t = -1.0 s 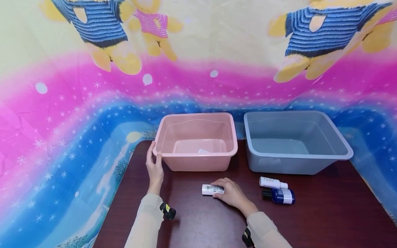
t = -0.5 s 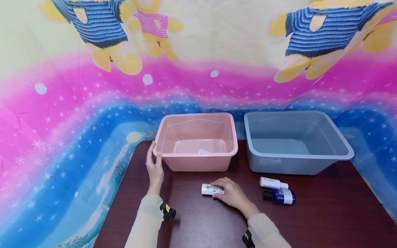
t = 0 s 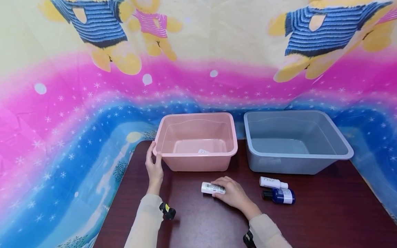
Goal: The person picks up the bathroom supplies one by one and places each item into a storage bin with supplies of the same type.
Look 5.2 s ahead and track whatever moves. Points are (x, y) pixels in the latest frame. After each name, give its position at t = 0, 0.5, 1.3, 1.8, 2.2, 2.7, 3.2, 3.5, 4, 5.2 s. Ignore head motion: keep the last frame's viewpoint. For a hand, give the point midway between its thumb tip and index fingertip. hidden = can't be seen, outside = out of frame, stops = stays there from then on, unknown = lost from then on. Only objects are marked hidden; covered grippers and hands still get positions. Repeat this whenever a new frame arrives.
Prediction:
small white bottle with barcode label: (213, 189) (213, 188) (212, 186) (211, 187) (211, 186) (210, 184) (208, 181) (208, 179) (209, 176) (209, 168)
right hand: (214, 189) (213, 189) (212, 187) (211, 188) (210, 187) (210, 186) (208, 183) (208, 180) (208, 178) (208, 169)

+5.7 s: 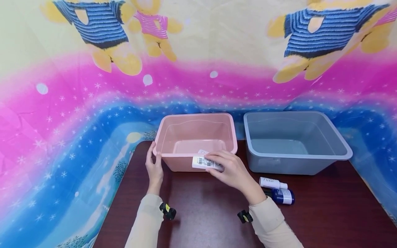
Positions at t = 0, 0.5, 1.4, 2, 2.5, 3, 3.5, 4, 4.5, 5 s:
small white bottle with barcode label: (207, 164) (209, 160) (207, 156) (209, 152) (209, 150) (208, 149) (208, 148) (208, 146) (208, 144) (208, 142)
right hand: (208, 164) (209, 162) (207, 157) (209, 154) (209, 151) (209, 149) (208, 147) (208, 146) (208, 144) (208, 143)

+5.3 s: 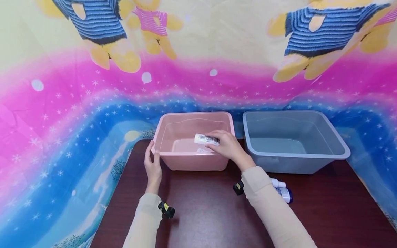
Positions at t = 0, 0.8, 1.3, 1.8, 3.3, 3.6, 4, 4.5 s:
small white bottle with barcode label: (207, 140) (206, 138) (205, 137) (204, 136) (207, 137) (207, 137) (207, 138) (214, 144)

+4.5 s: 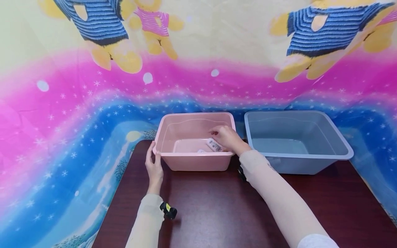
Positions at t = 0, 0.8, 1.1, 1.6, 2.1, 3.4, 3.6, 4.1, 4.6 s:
left hand: (157, 147) (158, 147) (158, 147) (155, 146) (156, 150) (180, 160) (183, 161) (190, 166) (202, 169)
right hand: (212, 135) (215, 134) (218, 134) (228, 135) (236, 138) (254, 152) (258, 154) (267, 159) (271, 165)

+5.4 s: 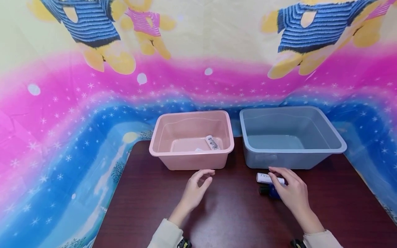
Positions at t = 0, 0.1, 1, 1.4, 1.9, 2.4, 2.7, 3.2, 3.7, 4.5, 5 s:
left hand: (215, 175) (217, 175) (232, 176) (240, 175) (245, 171) (250, 164) (250, 157) (250, 149) (249, 146) (250, 143) (251, 141)
right hand: (273, 172) (273, 173) (283, 180) (286, 183) (290, 186) (291, 187) (291, 188) (290, 189) stops

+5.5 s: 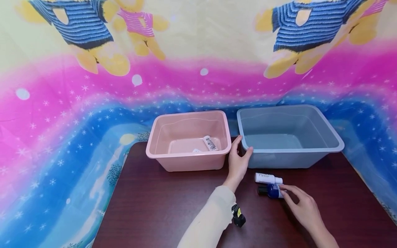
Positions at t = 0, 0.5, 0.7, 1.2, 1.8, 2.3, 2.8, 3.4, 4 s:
right hand: (284, 190) (283, 189) (284, 188) (282, 187) (278, 188) (275, 189) (274, 190) stops

